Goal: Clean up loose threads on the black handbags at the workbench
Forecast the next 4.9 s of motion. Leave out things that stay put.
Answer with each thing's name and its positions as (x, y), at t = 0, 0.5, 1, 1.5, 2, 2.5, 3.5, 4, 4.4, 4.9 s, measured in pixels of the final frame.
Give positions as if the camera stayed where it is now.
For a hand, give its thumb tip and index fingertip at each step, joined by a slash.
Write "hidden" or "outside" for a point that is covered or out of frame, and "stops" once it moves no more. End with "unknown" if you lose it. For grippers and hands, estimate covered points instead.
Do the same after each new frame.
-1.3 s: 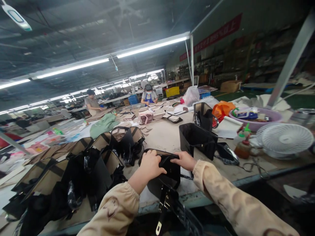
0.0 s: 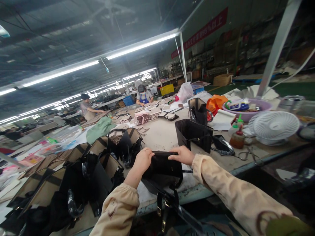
right hand: (169, 158)/(167, 155) (169, 155)/(168, 156) (169, 153)/(169, 155) (168, 153)/(169, 155) (161, 154)/(164, 153) (161, 152)/(166, 156) (161, 152)/(167, 155) (165, 155)/(167, 155) (160, 152)/(166, 154) (157, 151)/(161, 151)

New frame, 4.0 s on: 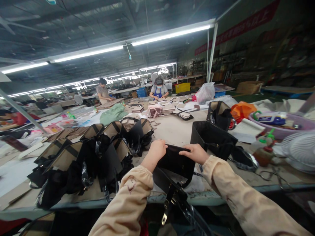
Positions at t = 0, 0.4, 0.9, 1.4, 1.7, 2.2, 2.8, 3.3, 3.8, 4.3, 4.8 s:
left hand: (166, 146)/(164, 148) (166, 146)/(164, 148) (167, 145)/(164, 147) (167, 145)/(164, 147) (167, 145)/(164, 146) (167, 145)/(164, 146) (166, 145)/(164, 147) (164, 147)/(162, 148) (162, 144)/(159, 146) stops
right hand: (180, 152)/(181, 153) (175, 149)/(180, 151) (172, 147)/(175, 148) (180, 149)/(184, 152) (180, 149)/(186, 153) (185, 149)/(187, 154) (171, 147)/(173, 146) (169, 145)/(172, 148) stops

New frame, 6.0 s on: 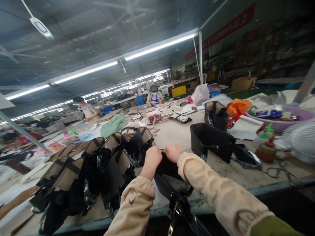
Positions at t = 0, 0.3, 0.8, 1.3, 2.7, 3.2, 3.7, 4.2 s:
black handbag with gold clasp: (172, 180) (172, 180) (173, 180) (178, 183) (177, 185) (177, 185) (176, 185) (174, 184)
left hand: (160, 150)/(158, 153) (161, 150)/(158, 153) (162, 152)/(159, 155) (166, 158)/(164, 153) (163, 154)/(161, 155) (162, 154)/(161, 154) (164, 159)/(159, 151) (163, 162)/(159, 151)
right hand: (164, 151)/(167, 153) (168, 154)/(173, 155) (173, 160)/(179, 161) (180, 164)/(186, 167) (167, 158)/(169, 157) (165, 154)/(168, 156) stops

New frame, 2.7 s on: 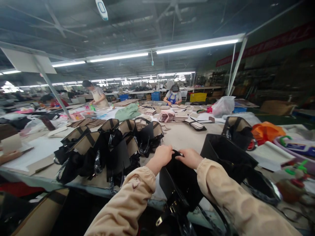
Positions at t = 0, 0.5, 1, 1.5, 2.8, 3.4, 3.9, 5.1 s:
left hand: (174, 152)/(171, 152) (172, 151)/(170, 151) (173, 157)/(170, 148) (171, 159)/(170, 148) (173, 160)/(174, 157) (174, 156)/(172, 157) stops

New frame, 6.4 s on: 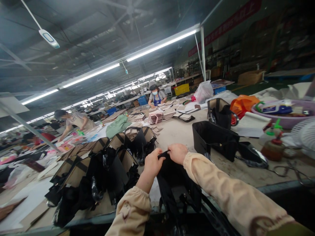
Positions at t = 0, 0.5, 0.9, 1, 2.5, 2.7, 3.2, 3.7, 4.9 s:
left hand: (164, 158)/(163, 153) (165, 157)/(162, 154) (164, 156)/(163, 155) (164, 156)/(163, 155) (159, 158)/(157, 155) (158, 157)/(157, 155) (160, 156)/(157, 158) (160, 158)/(157, 158) (169, 158)/(170, 156)
right hand: (169, 152)/(170, 153) (169, 152)/(170, 153) (169, 152)/(170, 154) (169, 152)/(170, 154) (165, 153)/(166, 154) (165, 152)/(166, 154) (165, 152)/(166, 154) (165, 152)/(167, 154) (174, 157)/(176, 158)

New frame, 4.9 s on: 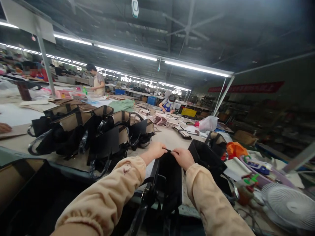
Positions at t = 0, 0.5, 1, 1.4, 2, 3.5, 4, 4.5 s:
black handbag with gold clasp: (167, 181) (166, 182) (162, 178) (165, 174) (168, 172) (171, 172) stops
left hand: (167, 151)/(168, 151) (169, 151)/(168, 152) (166, 154)/(162, 154) (166, 146)/(165, 147) (166, 151)/(168, 149) (166, 153)/(173, 154) (168, 151)/(171, 149) (168, 154)/(171, 154)

